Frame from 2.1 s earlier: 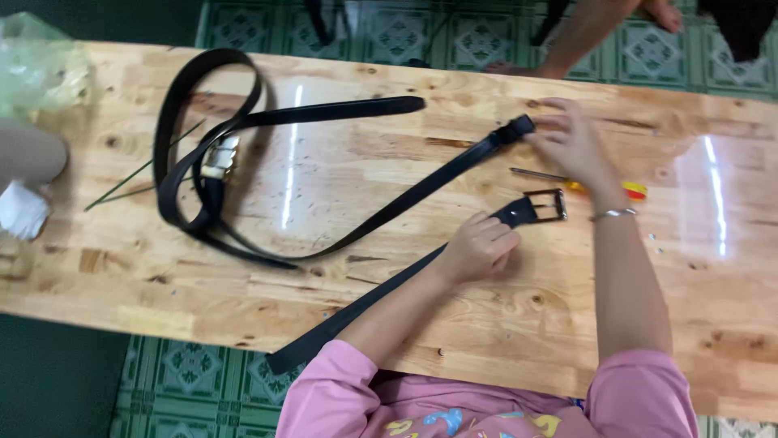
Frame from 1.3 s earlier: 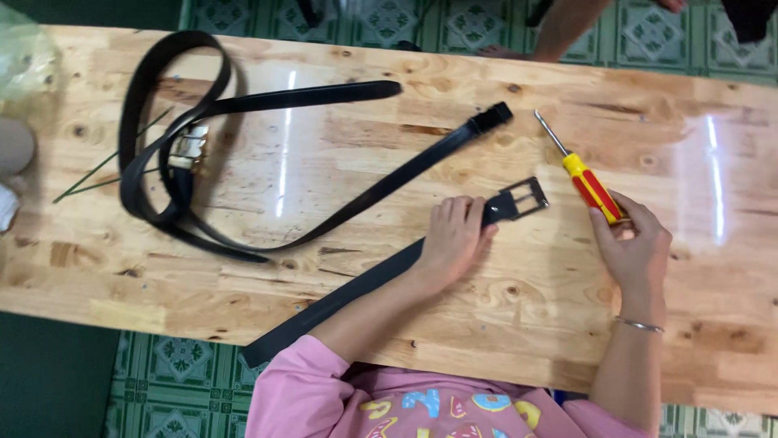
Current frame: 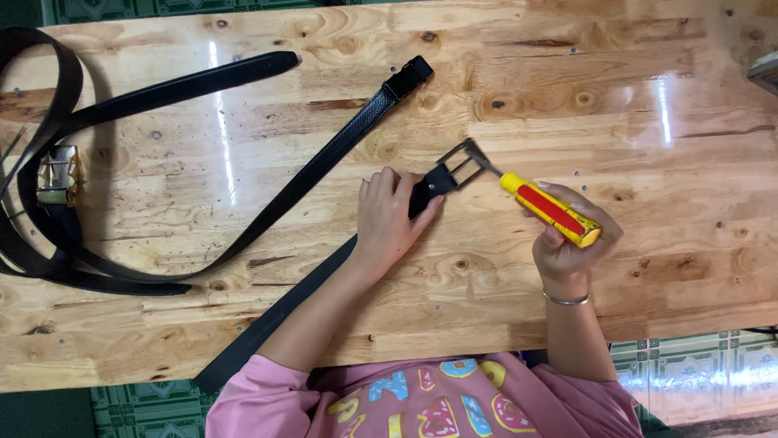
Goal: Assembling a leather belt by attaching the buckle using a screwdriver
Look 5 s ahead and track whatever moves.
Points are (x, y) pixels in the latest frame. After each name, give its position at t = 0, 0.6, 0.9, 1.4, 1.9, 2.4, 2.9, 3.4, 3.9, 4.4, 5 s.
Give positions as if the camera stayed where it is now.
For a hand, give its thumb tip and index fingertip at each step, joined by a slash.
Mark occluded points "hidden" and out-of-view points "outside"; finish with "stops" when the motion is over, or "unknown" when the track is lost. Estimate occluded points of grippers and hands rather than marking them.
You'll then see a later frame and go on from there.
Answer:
yellow and red screwdriver: (536, 202) (519, 235) (508, 236) (501, 232) (445, 172) (468, 161) (463, 157) (469, 152) (463, 153) stops
right hand: (549, 235)/(581, 208) (565, 285)/(573, 242) (541, 285)/(559, 238) (545, 237)/(579, 199) (462, 186)/(468, 111) (484, 172)/(471, 137) (475, 171)/(452, 143) (468, 167)/(482, 98) (451, 161)/(453, 135) (443, 154)/(469, 99) (433, 152)/(447, 127)

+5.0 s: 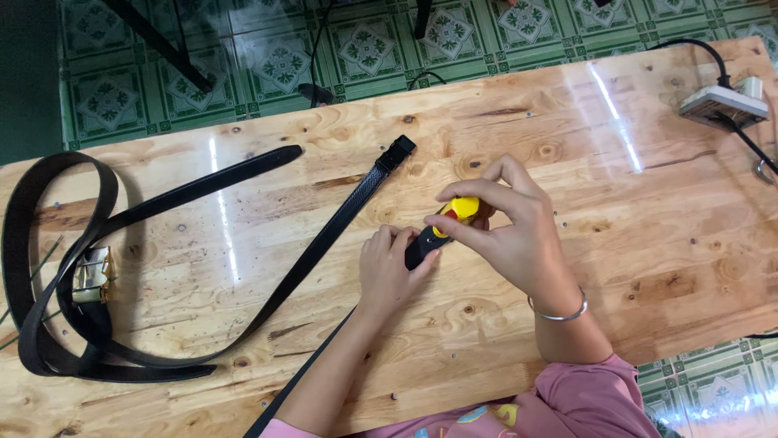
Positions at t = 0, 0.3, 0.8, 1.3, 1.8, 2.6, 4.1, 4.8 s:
right hand: (432, 216)/(440, 196) (438, 217)/(439, 196) (431, 220)/(448, 162) (440, 227)/(450, 179) (459, 229)/(440, 204) (442, 212)/(452, 200) (436, 231)/(442, 212) (452, 237)/(445, 214)

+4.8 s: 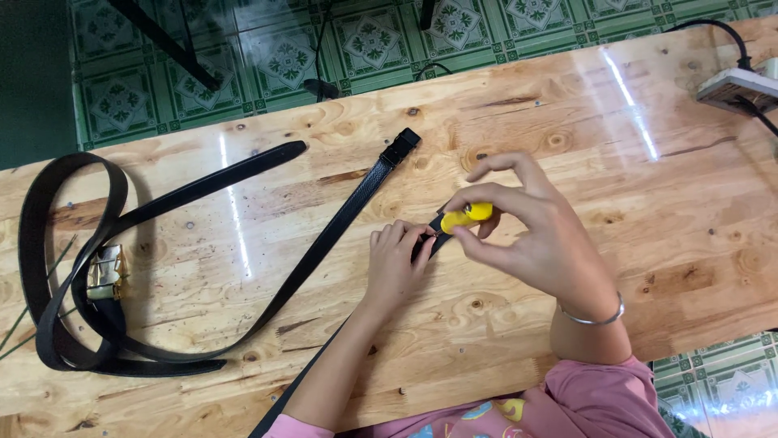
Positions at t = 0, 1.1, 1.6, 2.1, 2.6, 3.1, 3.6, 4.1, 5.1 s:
yellow and red screwdriver: (462, 217) (456, 247) (462, 253) (469, 233) (464, 229) (465, 228) (462, 230) (457, 219) (455, 230)
left hand: (433, 240)/(432, 230) outside/(464, 419) outside/(435, 437) (446, 432)/outside outside outside (455, 253)/(430, 226) (453, 245)/(428, 218) (449, 258)/(434, 223)
right hand: (455, 231)/(447, 208) (457, 249)/(438, 231) (465, 260)/(445, 241) (455, 237)/(460, 204) (466, 232)/(458, 185) (474, 228)/(451, 205) (459, 232)/(455, 202) (452, 222)/(449, 181) (462, 243)/(442, 209)

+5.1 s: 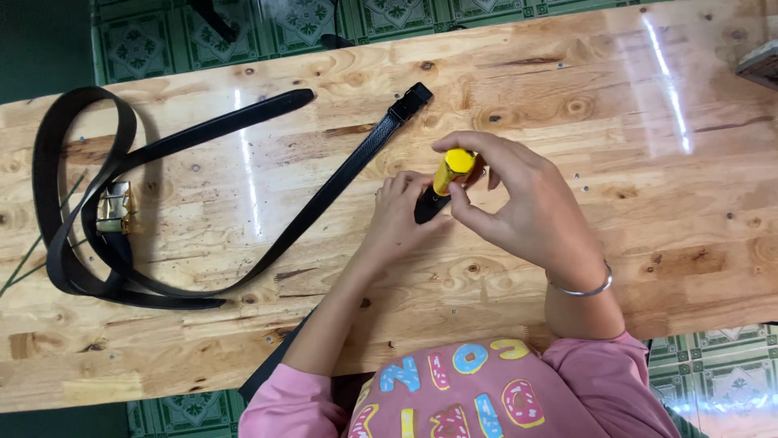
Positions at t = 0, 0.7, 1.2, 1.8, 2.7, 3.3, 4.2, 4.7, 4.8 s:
yellow and red screwdriver: (450, 172) (453, 175) (462, 163) (458, 161) (461, 161) (460, 161) (459, 165) (461, 166) (467, 162)
left hand: (448, 216)/(437, 180) (436, 203)/(432, 192) stops
right hand: (457, 187)/(438, 148) (447, 191)/(439, 157) (437, 180)/(442, 155) (436, 176)/(439, 141) (445, 171)/(443, 148) (441, 177)/(444, 156) (447, 184)/(460, 135) (452, 177)/(444, 153) (442, 176)/(451, 149)

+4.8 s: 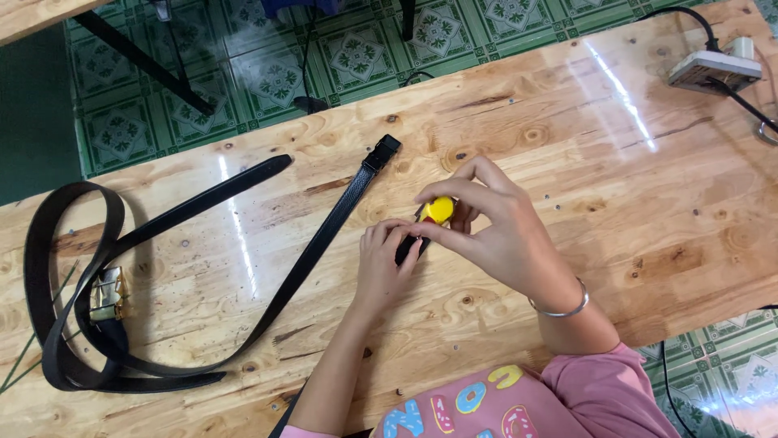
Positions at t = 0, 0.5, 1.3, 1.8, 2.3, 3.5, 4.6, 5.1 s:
right hand: (415, 229)/(418, 203) (432, 228)/(410, 201) (436, 226)/(425, 191) (431, 227)/(428, 195) (430, 220)/(431, 191) (430, 234)/(414, 203) (432, 217)/(421, 189) (427, 213)/(427, 188)

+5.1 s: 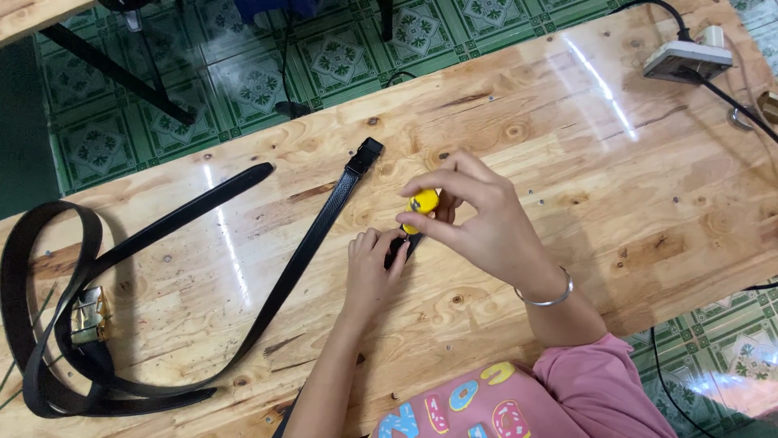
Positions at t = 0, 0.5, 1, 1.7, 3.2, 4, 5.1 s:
yellow and red screwdriver: (419, 209) (419, 218) (417, 225) (416, 216) (418, 223) (420, 214) (413, 224)
right hand: (409, 216)/(407, 191) (407, 240)/(404, 193) (415, 243)/(397, 211) (411, 232)/(401, 191) (408, 244)/(400, 211) (409, 227)/(406, 195) (399, 236)/(396, 216)

